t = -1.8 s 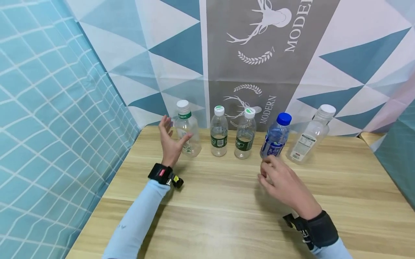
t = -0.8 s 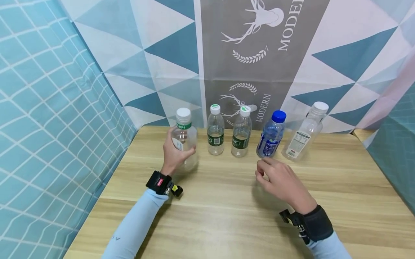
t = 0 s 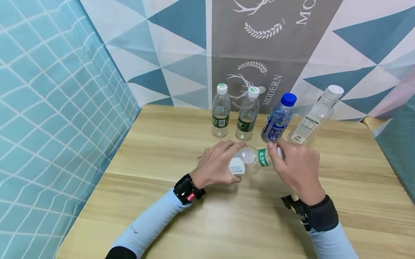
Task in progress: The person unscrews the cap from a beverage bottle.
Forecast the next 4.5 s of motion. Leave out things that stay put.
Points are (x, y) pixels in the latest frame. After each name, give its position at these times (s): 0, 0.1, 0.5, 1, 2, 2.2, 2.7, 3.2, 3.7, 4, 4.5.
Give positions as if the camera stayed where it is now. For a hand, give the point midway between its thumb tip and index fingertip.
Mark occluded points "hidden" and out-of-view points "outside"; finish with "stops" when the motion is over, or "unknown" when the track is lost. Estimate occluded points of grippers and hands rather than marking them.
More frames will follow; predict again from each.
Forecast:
right hand: (274, 153) (275, 154) (278, 154) (281, 157) (276, 152) (274, 151) (273, 146) (271, 147) (273, 147) (273, 147) (271, 145)

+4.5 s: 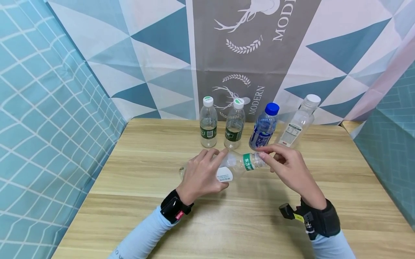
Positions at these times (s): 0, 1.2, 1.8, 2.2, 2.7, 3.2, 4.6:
clear bottle with green neck band: (224, 166) (223, 167) (224, 167) (225, 167) (226, 166) (226, 166) (175, 130)
plain white bottle cap: (264, 159) (264, 160) (266, 161) (294, 163) (317, 184) (317, 184) (320, 188)
left hand: (225, 167) (225, 167) (226, 168) (226, 168) (227, 168) (226, 167) (174, 126)
right hand: (257, 153) (260, 156) (261, 162) (289, 163) (314, 185) (311, 185) (255, 164)

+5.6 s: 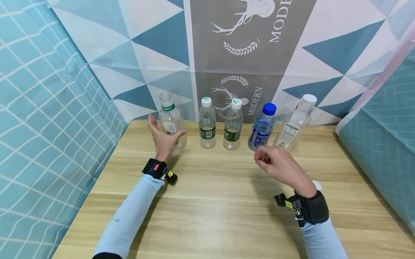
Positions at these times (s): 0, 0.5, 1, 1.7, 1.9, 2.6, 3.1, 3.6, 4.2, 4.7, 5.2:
clear water bottle with dark green label: (207, 125) (207, 125) (207, 122) (210, 151) (220, 167) (223, 174) (222, 175) (222, 177) (218, 171) (221, 175) (217, 171)
white cap with green logo: (206, 101) (206, 101) (207, 101) (217, 129) (239, 150) hidden hidden hidden (251, 163) stops
left hand: (165, 121) (198, 129) (206, 116) (212, 150) (223, 167) (227, 170) (226, 172) (227, 177) (221, 167) (225, 175) (220, 168)
right hand: (254, 162) (254, 162) (254, 161) (247, 156) (245, 151) (257, 164) (256, 164) (254, 166) (254, 161) stops

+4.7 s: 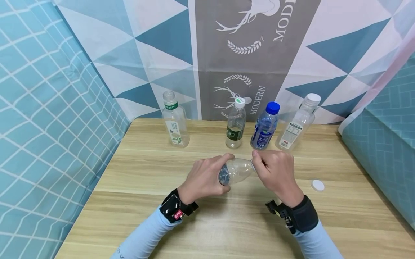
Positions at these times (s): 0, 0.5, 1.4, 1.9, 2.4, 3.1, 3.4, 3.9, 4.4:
left hand: (229, 174) (223, 166) (225, 166) (227, 170) (224, 167) (224, 166) (224, 166) (228, 169) (224, 165)

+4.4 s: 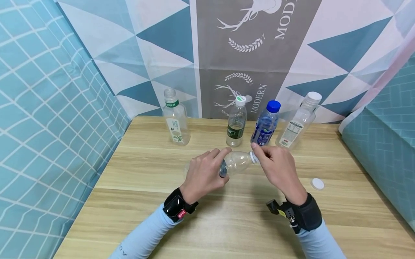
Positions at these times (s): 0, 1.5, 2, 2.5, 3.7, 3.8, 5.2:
clear water bottle with dark green label: (222, 166) (224, 166) (227, 167) (226, 167) (205, 133) (205, 128) (210, 119)
white cap with green logo: (255, 156) (288, 156) (306, 178) (304, 180) hidden hidden hidden
left hand: (225, 163) (227, 164) (228, 165) (227, 166) (208, 128) (207, 123) (224, 128)
right hand: (256, 156) (285, 158) (304, 180) (299, 180) (259, 160) (259, 160) (263, 159)

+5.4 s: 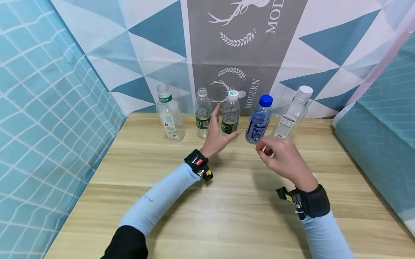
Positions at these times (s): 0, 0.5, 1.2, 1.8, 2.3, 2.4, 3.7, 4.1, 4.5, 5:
clear water bottle with dark green label: (230, 118) (232, 118) (223, 148) (220, 160) (220, 160) (220, 161) (219, 163) (220, 167) (217, 161) (220, 166)
white cap with green logo: (233, 94) (234, 95) (243, 133) (254, 150) hidden hidden (253, 156) stops
left hand: (226, 117) (231, 113) (226, 147) (223, 159) (222, 158) (223, 159) (221, 160) (225, 166) (220, 159) (225, 166)

